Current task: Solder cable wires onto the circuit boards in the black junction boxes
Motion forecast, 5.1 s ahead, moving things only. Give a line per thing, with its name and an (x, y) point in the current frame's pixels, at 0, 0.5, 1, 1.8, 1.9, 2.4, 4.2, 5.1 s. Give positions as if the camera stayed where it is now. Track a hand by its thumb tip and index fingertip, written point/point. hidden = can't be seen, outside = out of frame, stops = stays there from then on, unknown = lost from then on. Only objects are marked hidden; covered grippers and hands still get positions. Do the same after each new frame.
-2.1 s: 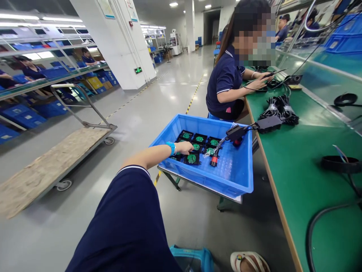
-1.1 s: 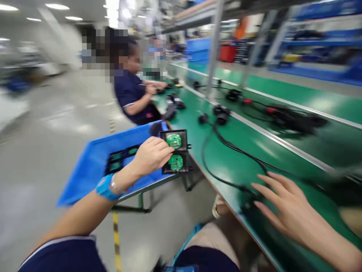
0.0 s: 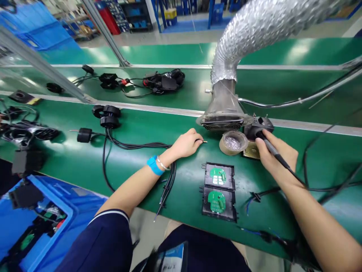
soldering iron: (273, 150) (268, 175) (258, 225) (253, 213) (251, 211) (222, 198) hidden (253, 202)
black cable with round housing: (153, 144) (154, 145) (162, 149) (162, 150) (161, 150) (160, 151) (164, 152) (163, 153)
left hand: (202, 140)/(203, 140) (209, 183)/(213, 184) (229, 196)/(225, 188) (219, 184)/(218, 187) (218, 184)/(217, 188) (214, 169)/(207, 170) (217, 172)/(217, 174) (211, 175)/(211, 176)

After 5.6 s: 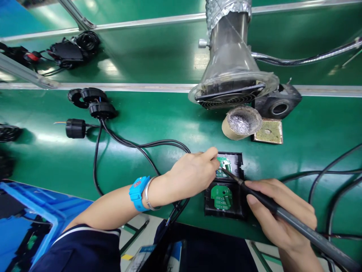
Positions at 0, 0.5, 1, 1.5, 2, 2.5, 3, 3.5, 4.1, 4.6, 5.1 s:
soldering iron: (274, 208) (272, 207) (270, 214) (268, 216) (265, 215) (274, 215) (273, 214) (272, 219) (257, 199) (253, 199) (295, 219)
right hand: (251, 196)/(248, 186) (249, 196)/(245, 185) (247, 200)/(243, 188) (246, 193)/(247, 180) (247, 195)/(248, 181) (252, 202)/(248, 190) (254, 203)/(247, 192) (256, 208)/(247, 197) (241, 189)/(240, 179) (236, 185)/(242, 175) (269, 206)/(270, 186)

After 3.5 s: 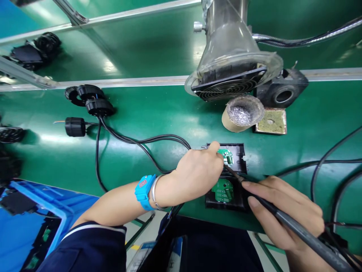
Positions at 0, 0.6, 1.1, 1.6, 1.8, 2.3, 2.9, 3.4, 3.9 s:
soldering iron: (274, 211) (259, 191) (254, 191) (298, 211) (289, 208) (284, 202) (283, 204) (291, 209) (298, 197)
right hand: (257, 200)/(248, 189) (242, 181)/(241, 171) (237, 178)/(243, 167) (271, 198)/(272, 177) (267, 197)/(259, 186) (262, 195)/(251, 186) (264, 197)/(251, 189) (270, 201)/(256, 191) (276, 187)/(261, 197)

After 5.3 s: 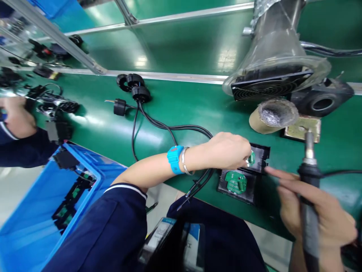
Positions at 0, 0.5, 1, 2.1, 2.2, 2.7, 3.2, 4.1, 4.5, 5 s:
black junction box with green circuit board: (253, 157) (245, 155) (248, 161) (248, 153) stops
soldering iron: (309, 208) (272, 192) (274, 196) (284, 227) (277, 221) (280, 229) (290, 229) (276, 231) (281, 234) (265, 220)
black cable with round housing: (178, 127) (175, 143) stops
black cable with round housing: (184, 129) (135, 149) (148, 133) (168, 148) (168, 149) (158, 146) (159, 147) (161, 155) (161, 149) (163, 147)
left hand: (246, 158)/(241, 158) (183, 174)/(184, 166) (228, 208)/(235, 179) (268, 185)/(252, 179) (266, 183)/(248, 179) (240, 214)/(232, 211) (246, 206)/(238, 204) (242, 200)/(242, 201) (239, 192)/(236, 196) (243, 178)/(232, 185)
right hand: (264, 188)/(270, 176) (250, 179)/(255, 167) (254, 177)/(261, 170) (246, 188)/(280, 200) (242, 190)/(275, 201) (245, 204)/(260, 204) (249, 203)/(267, 207) (242, 204)/(263, 204) (240, 200)/(271, 213) (231, 193)/(263, 205)

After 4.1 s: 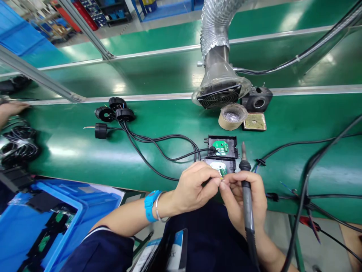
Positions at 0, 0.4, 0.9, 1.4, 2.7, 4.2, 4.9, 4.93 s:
soldering iron: (247, 196) (249, 195) (238, 190) (250, 189) (254, 203) (254, 207) (258, 201) (258, 201)
black cable with round housing: (150, 165) (149, 160) (150, 157) stops
left hand: (221, 181)/(222, 182) (217, 175)/(216, 180) (217, 163)/(212, 172) (217, 185)/(219, 182) (209, 172)/(210, 176) stops
right hand: (223, 185)/(235, 179) (220, 183)/(238, 181) (213, 180)/(233, 177) (226, 180)/(233, 175) (248, 199)/(238, 190) (241, 199)/(232, 188) (247, 197)/(244, 179) (249, 199)/(245, 180)

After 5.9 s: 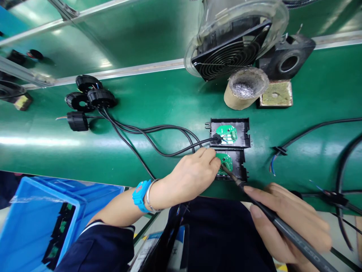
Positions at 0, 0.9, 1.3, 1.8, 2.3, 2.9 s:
soldering iron: (273, 216) (278, 202) (263, 200) (282, 209) (281, 222) (279, 226)
right hand: (256, 208)/(250, 190) (245, 188)/(245, 180) (237, 180)/(241, 173) (255, 190)/(264, 177) (259, 206)/(252, 193) (257, 209)/(248, 198)

